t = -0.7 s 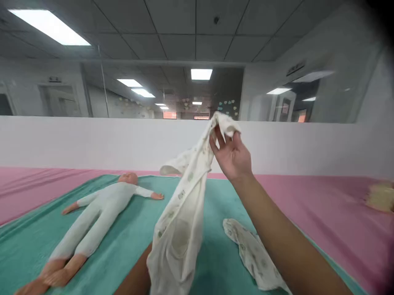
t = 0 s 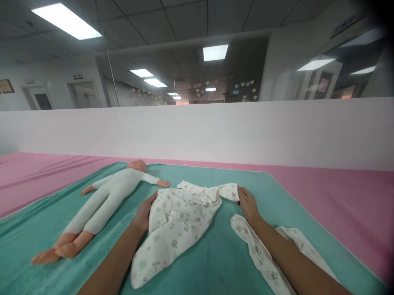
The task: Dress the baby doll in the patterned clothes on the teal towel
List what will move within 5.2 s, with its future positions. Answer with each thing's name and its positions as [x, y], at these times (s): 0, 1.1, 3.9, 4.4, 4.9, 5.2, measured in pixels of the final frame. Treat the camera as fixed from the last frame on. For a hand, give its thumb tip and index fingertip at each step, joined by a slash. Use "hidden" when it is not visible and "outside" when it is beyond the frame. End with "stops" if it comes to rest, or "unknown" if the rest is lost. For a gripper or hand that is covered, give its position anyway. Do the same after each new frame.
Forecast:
white patterned baby shirt: [182, 220] [188, 235] [201, 229] [192, 222] [213, 204] [224, 200]
left hand: [163, 194]/[169, 196] [197, 220]/[197, 223] [223, 211]/[227, 195] [186, 206]/[189, 204] [198, 189]/[200, 191] [193, 161]/[201, 160]
right hand: [237, 188]/[239, 197] [218, 244]/[213, 215] [229, 195]/[223, 185] [214, 204]/[216, 207] [238, 177]/[234, 183] [251, 172]/[254, 175]

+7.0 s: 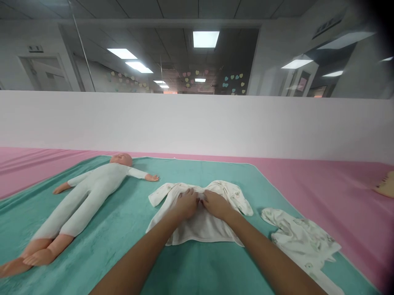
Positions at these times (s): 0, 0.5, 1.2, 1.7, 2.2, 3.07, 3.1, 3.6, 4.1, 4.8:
white patterned baby shirt: [201, 215] [200, 212] [193, 206] [171, 222] [171, 222] [171, 222] [171, 222] [171, 222] [166, 222] [183, 220]
baby doll with white body: [97, 184] [97, 184] [97, 184] [103, 186] [102, 184] [206, 204] [207, 205] [203, 201] [202, 204] [217, 204]
left hand: [197, 198]/[198, 196] [193, 196]/[193, 186] [101, 193]/[96, 185] [81, 186]/[89, 193] [85, 186]/[97, 186] [202, 215]/[204, 203] [202, 216]/[204, 204] [169, 192]/[174, 188] [157, 189]/[164, 188] [163, 191]/[164, 195]
right hand: [203, 200]/[203, 198] [208, 196]/[209, 188] [177, 220]/[171, 212] [111, 183]/[114, 182] [105, 184]/[117, 173] [228, 215]/[226, 196] [228, 216]/[226, 197] [214, 190]/[213, 180] [175, 195]/[171, 190] [192, 189]/[190, 190]

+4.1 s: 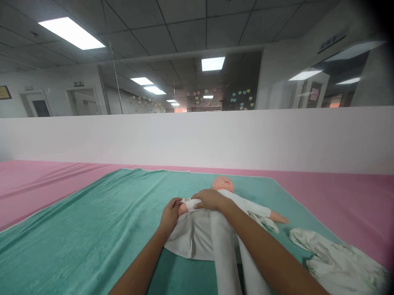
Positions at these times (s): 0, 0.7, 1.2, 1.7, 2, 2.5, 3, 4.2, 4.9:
white patterned baby shirt: [197, 234] [212, 233] [221, 235] [214, 236] [209, 242] [211, 225] [201, 201] [218, 219] [217, 201]
baby doll with white body: [223, 220] [240, 221] [238, 217] [235, 220] [228, 217] [228, 214] [221, 217] stops
left hand: [178, 201]/[184, 200] [184, 203]/[185, 207] [204, 208]/[203, 209] [202, 209]/[194, 207] [202, 209]/[199, 206] [193, 196]/[193, 192] [212, 185]/[217, 183] [215, 201]/[206, 207] [228, 222]/[215, 224]
right hand: [196, 207]/[191, 202] [213, 203]/[210, 203] [202, 202]/[198, 196] [256, 211]/[253, 211] [241, 206]/[241, 205] [237, 206]/[240, 203] [227, 210]/[226, 204] [229, 210]/[224, 206] [228, 207]/[224, 208]

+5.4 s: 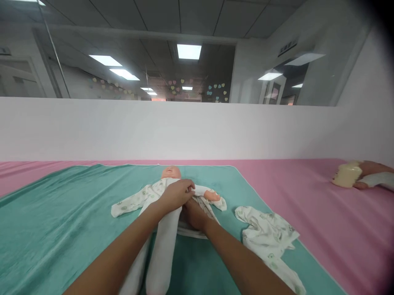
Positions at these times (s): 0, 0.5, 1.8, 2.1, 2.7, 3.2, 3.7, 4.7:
white patterned baby shirt: [154, 195] [187, 212] [179, 201] [163, 202] [173, 201] [169, 205] [177, 194] [179, 197]
baby doll with white body: [169, 209] [169, 208] hidden [160, 218] [160, 218] [160, 218] [177, 205] [181, 206]
left hand: [193, 191]/[194, 190] [200, 188]/[203, 185] unknown
right hand: [183, 205]/[175, 195] [200, 202]/[195, 198] [182, 199]/[180, 182] [165, 222]/[158, 202] [160, 233]/[159, 237] [185, 206]/[184, 212] [192, 195]/[191, 189] [216, 195]/[218, 187]

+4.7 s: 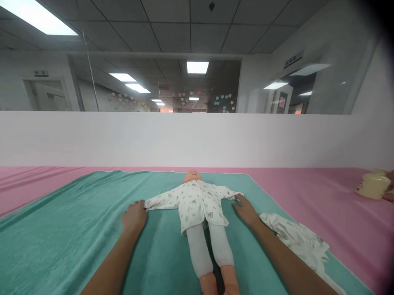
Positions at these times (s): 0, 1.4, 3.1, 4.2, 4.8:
white patterned baby shirt: [198, 203] [199, 202] [210, 203] stops
white patterned baby pants: [299, 242] [299, 242] outside outside outside
left hand: [143, 207]/[146, 205] [154, 203]/[152, 192] outside [256, 294]/[239, 286] outside
right hand: [235, 203]/[236, 195] [234, 196]/[232, 187] unknown

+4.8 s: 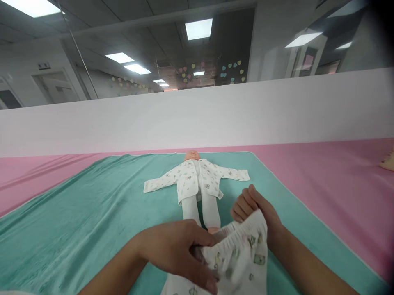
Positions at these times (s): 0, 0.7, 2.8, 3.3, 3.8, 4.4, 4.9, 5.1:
white patterned baby pants: [231, 262] [200, 236] hidden [206, 257] [213, 246] [199, 230] stops
left hand: [219, 273]/[211, 260] [182, 187]/[198, 192] unknown
right hand: [250, 186]/[256, 211] [209, 273]/[195, 257] unknown

